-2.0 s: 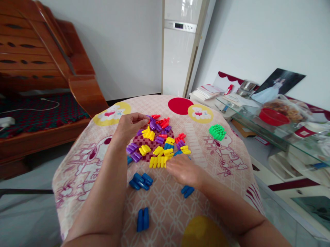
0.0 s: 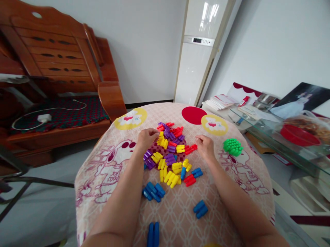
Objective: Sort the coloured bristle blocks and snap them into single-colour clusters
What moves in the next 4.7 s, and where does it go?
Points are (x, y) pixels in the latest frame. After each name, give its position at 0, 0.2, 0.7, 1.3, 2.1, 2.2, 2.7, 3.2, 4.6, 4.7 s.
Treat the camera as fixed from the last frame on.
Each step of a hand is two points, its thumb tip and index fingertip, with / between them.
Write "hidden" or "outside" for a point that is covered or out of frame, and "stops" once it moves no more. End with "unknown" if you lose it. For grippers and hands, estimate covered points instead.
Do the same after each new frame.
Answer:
red bristle block: hidden (170, 125) (169, 125) (194, 134) (194, 138) (195, 136) (196, 135) (196, 134) hidden hidden
red bristle block: hidden hidden hidden (179, 138) (179, 138) (179, 138) (179, 138) (179, 138) (191, 130) (199, 131)
right hand: (198, 140)/(194, 138) (193, 136)/(190, 133) (172, 126)/(170, 121) (194, 135)/(194, 134) (197, 139)/(194, 138) (197, 138)/(195, 138) (198, 136)/(197, 136) (198, 136)/(197, 137) (194, 132)/(192, 130) (201, 130)/(200, 130)

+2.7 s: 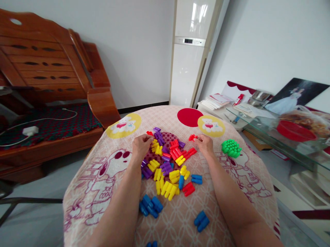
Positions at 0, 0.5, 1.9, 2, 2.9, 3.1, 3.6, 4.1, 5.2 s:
red bristle block: (174, 143) (174, 143) (187, 135) (195, 135) (204, 138) (201, 137) (200, 138) (199, 137) hidden
red bristle block: hidden hidden (176, 150) (176, 150) (176, 150) (176, 150) (176, 150) (176, 150) (194, 141)
right hand: (195, 139)/(195, 139) (195, 139)/(195, 139) (190, 136)/(189, 134) (197, 133)/(196, 133) (204, 139)/(203, 138) (203, 140)/(201, 138) (201, 141)/(199, 139) (182, 145)/(179, 143) (197, 143)/(198, 144)

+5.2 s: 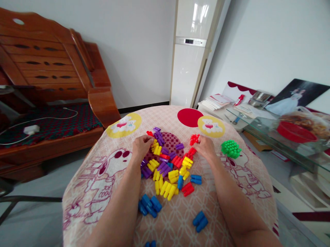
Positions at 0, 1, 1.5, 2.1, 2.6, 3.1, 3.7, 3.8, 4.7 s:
red bristle block: (188, 156) (188, 156) (187, 157) (207, 141) (202, 140) (202, 140) hidden hidden hidden
red bristle block: (177, 162) (177, 162) (177, 162) (177, 162) (177, 162) (177, 162) (177, 162) (177, 162) (179, 150)
right hand: (196, 144)/(197, 144) (196, 148)/(192, 150) (190, 158)/(188, 159) (207, 139)/(208, 139) (201, 146)/(200, 143) (200, 145)/(200, 139) (191, 144)/(193, 146) (183, 153)/(189, 157) (183, 152)/(186, 153)

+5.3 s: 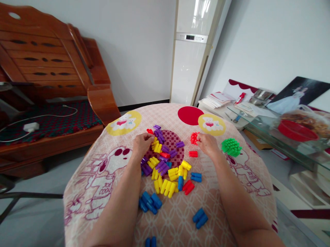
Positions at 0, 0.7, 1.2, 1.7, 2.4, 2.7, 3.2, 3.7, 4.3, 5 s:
red bristle block: (165, 155) (168, 156) (170, 157) (193, 139) (203, 139) (201, 140) hidden hidden hidden hidden
red bristle block: (150, 131) (150, 133) (149, 136) (150, 135) (152, 136) (154, 136) (153, 136) (177, 144) (203, 143) hidden
red bristle block: (193, 154) (193, 154) (193, 154) (193, 154) (193, 154) (193, 154) (193, 154) (193, 154) (193, 154) (198, 148)
left hand: (153, 138)/(154, 138) (146, 136)/(148, 132) (149, 139)/(151, 135) (150, 140)/(151, 136) (152, 140)/(151, 137) (153, 140)/(153, 134) (158, 138)/(156, 134) (178, 149)/(180, 141) (172, 144)/(175, 135) (163, 136)/(164, 132)
right hand: (198, 142)/(198, 142) (164, 162)/(162, 160) (173, 158)/(167, 155) (197, 141)/(195, 140) (208, 142)/(207, 142) (205, 137)/(203, 137) (204, 133)/(202, 134) (181, 146)/(178, 147) (209, 145)/(206, 145) unknown

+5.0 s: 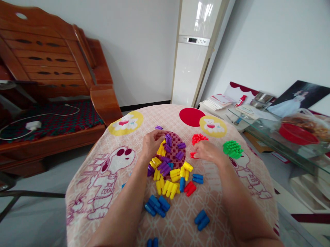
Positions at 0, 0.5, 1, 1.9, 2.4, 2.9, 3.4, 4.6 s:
red bristle block: (190, 189) (190, 189) (190, 189) (202, 161) (197, 145) (198, 144) hidden hidden
left hand: (165, 137)/(166, 133) (164, 136)/(164, 134) (162, 136)/(163, 134) (142, 132)/(142, 129) (148, 133)/(148, 131) (148, 133)/(148, 132) (139, 132)/(140, 130) (145, 126)/(146, 128)

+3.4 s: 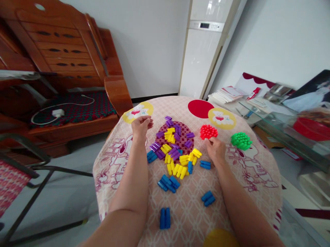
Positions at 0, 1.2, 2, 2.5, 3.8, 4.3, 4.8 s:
yellow bristle block: hidden hidden hidden hidden (214, 149) (252, 157) (258, 163)
left hand: (151, 120)/(151, 118) (157, 114)/(158, 115) (174, 123)/(169, 113) (173, 136)/(176, 138) (170, 139)/(173, 136) (170, 140)/(173, 136) (169, 152)/(174, 145)
right hand: (206, 140)/(207, 145) (194, 144)/(197, 153) (194, 144)/(197, 152) (194, 145)/(196, 152) (213, 150)/(210, 146) (255, 160)/(254, 158) (219, 151)/(214, 148)

